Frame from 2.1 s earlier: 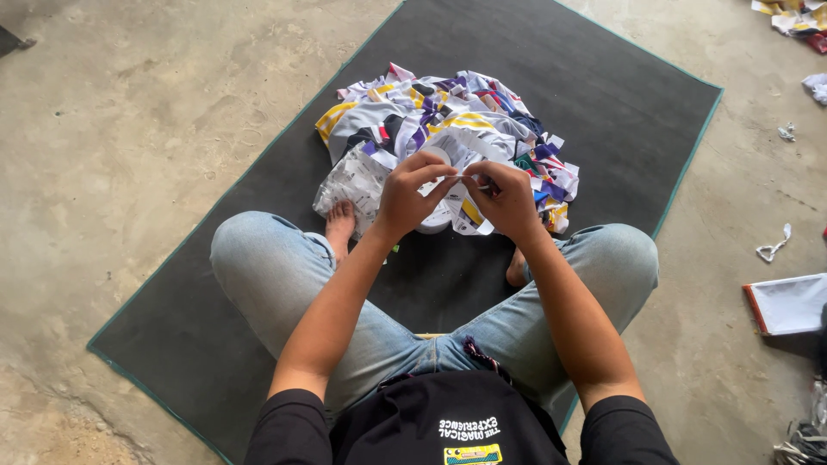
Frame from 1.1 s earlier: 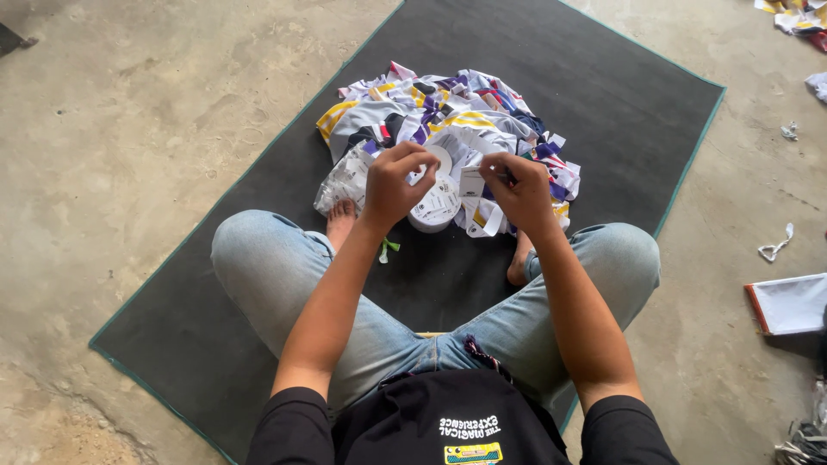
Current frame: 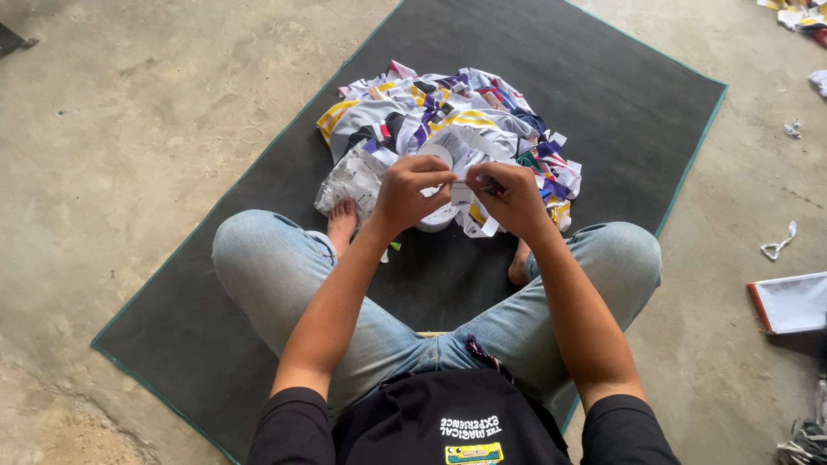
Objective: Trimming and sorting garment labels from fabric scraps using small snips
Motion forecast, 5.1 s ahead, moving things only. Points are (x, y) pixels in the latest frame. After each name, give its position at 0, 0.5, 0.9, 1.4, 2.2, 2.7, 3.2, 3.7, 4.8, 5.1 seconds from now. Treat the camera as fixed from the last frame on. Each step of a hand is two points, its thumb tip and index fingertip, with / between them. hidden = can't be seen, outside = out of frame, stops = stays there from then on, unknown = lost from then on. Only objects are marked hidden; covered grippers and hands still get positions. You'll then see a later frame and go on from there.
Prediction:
small thread snips: (492, 187) (486, 191) (487, 190) (496, 186) (488, 187) (486, 186) (514, 173) (506, 181) (501, 190) (506, 179)
right hand: (476, 184)/(464, 173) (469, 191)/(458, 179) (470, 187)/(462, 180) (476, 178)/(469, 173) (467, 185)/(461, 172) (468, 183)/(468, 176) (502, 173)/(503, 168) (484, 177)/(480, 166) (479, 190)/(477, 190) (484, 175)/(485, 171)

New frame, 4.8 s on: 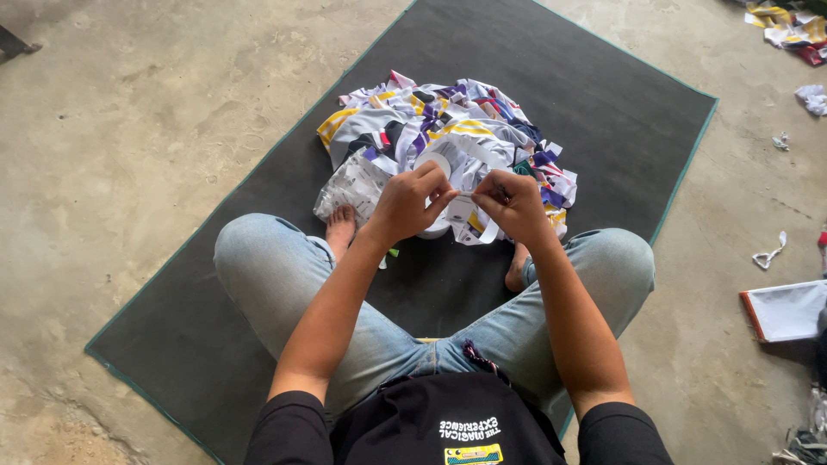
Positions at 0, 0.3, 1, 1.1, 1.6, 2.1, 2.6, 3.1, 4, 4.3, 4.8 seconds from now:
small thread snips: (499, 196) (504, 185) (490, 191) (487, 193) (484, 194) (476, 201) (476, 200) (479, 206) (503, 183) (490, 179) (480, 199)
white printed label strip: (460, 207) (466, 188) (459, 199) (458, 198) (451, 191) (439, 205) (434, 185) (441, 191) (450, 196) stops
left hand: (454, 191)/(445, 194) (454, 190)/(454, 179) (455, 196)/(450, 194) (453, 197)/(448, 194) (452, 186)/(450, 167) (454, 188)/(457, 176) (440, 170)/(443, 152) (446, 178)/(453, 154) (453, 193)/(463, 170) (452, 193)/(460, 162) (453, 202)/(467, 168)
right hand: (478, 196)/(476, 196) (483, 181)/(483, 178) (474, 193)/(469, 184) (469, 192)/(467, 186) (468, 193)/(464, 187) (456, 198)/(454, 194) (451, 201)/(446, 180) (452, 208)/(452, 166) (482, 189)/(497, 170) (485, 189)/(481, 180) (476, 204)/(480, 203)

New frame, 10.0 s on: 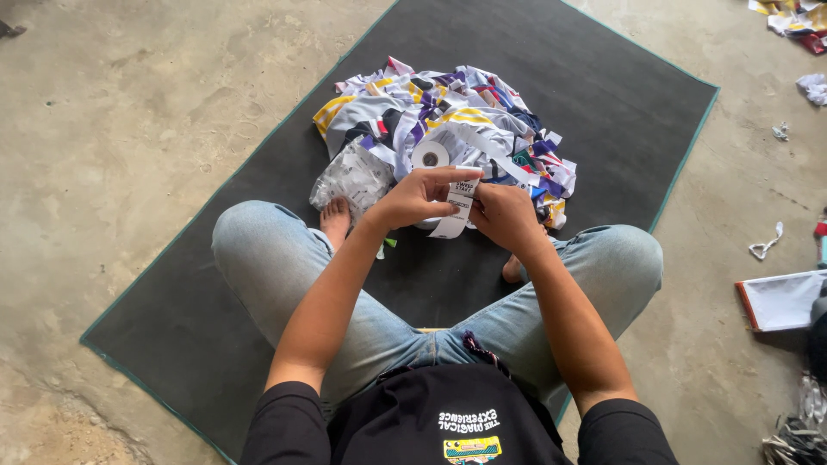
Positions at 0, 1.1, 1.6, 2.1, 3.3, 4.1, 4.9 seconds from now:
small thread snips: (477, 204) (475, 204) (476, 204) (475, 204) (471, 194) (477, 179) (449, 211)
white printed label strip: (460, 200) (460, 200) (459, 200) (458, 200) (454, 194) (446, 174) (424, 152)
left hand: (456, 212)/(478, 174) (455, 212)/(478, 172) (456, 212)/(478, 171) (455, 211)/(477, 171) (451, 202)/(467, 159) (438, 161)/(439, 131) (429, 156)/(431, 131)
right hand: (474, 206)/(480, 208) (472, 207)/(478, 206) (472, 205)/(478, 207) (471, 206)/(479, 207) (470, 200)/(476, 201) (454, 191)/(466, 201) (452, 223)/(455, 218)

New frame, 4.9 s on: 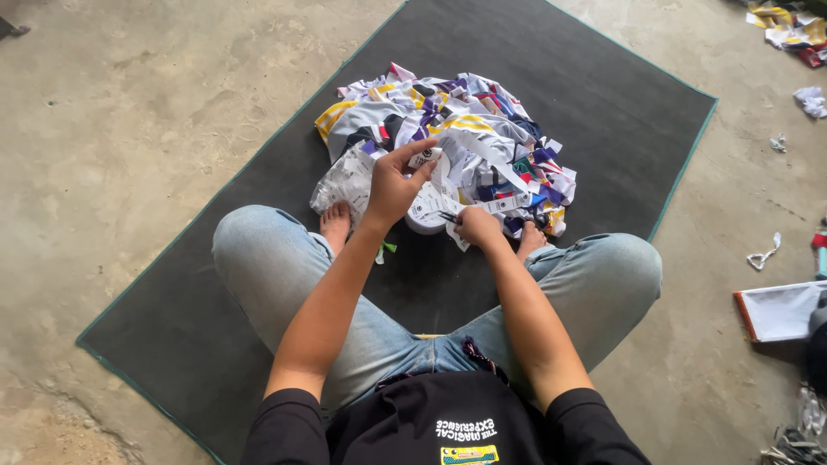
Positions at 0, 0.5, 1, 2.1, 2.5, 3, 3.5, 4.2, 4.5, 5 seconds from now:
small thread snips: (451, 217) (440, 211) (449, 201) (448, 199) (448, 199) (462, 179) (444, 204) (435, 200) (495, 115) (511, 109)
white printed label strip: (429, 159) (448, 169) (450, 175) (489, 210) (555, 263) (567, 233) (553, 193) (429, 104) (429, 101) (462, 134)
left hand: (434, 163)/(436, 138) (448, 178)/(456, 146) (453, 184)/(462, 153) (482, 221)/(498, 192) (542, 280)/(577, 265) (555, 260)/(592, 240) (536, 213)/(568, 196) (421, 116)/(425, 75) (424, 117)/(421, 73) (458, 158)/(450, 98)
right hand: (454, 229)/(457, 224) (439, 222)/(444, 221) (439, 208)/(447, 208) (434, 233)/(440, 225) (441, 206)/(445, 196) (452, 183)/(461, 184) (443, 211)/(443, 200) (428, 226)/(434, 219) (471, 135)/(461, 115) (484, 115)/(476, 101)

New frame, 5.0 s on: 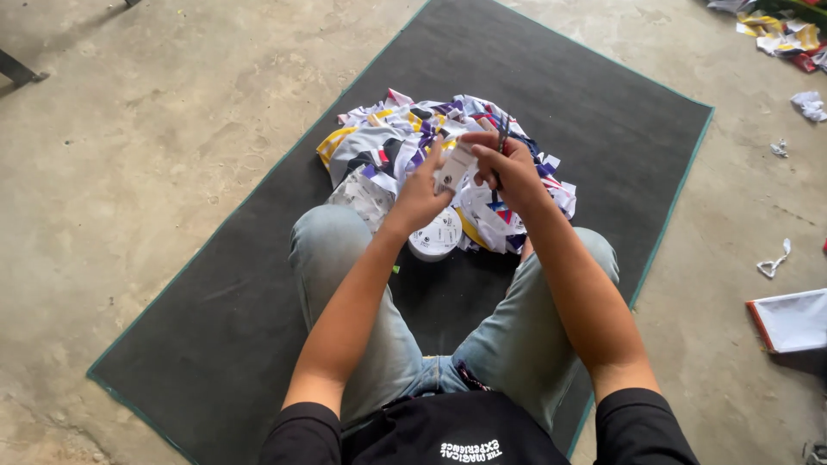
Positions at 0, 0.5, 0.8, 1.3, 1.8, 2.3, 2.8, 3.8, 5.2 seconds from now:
small thread snips: (501, 142) (493, 157) (504, 152) (551, 133) (488, 159) (494, 163) (482, 171) (466, 210) (466, 194)
white printed label strip: (455, 168) (459, 185) (471, 188) (474, 206) (462, 236) (442, 190) (446, 175) (427, 180) (416, 169)
left hand: (451, 191)/(441, 134) (466, 198)/(451, 162) (467, 222)/(457, 230) (443, 275)/(436, 262) (454, 255)/(447, 252) (448, 183)/(446, 178) (461, 189)/(465, 178) (420, 160)/(426, 149) (378, 125)/(378, 134)
right hand: (475, 149)/(467, 135) (466, 173)/(455, 158) (478, 163)/(465, 145) (522, 134)/(511, 116) (469, 177)/(471, 159) (467, 178)/(466, 167) (461, 189)/(458, 170) (465, 226)/(471, 218) (448, 210)/(457, 209)

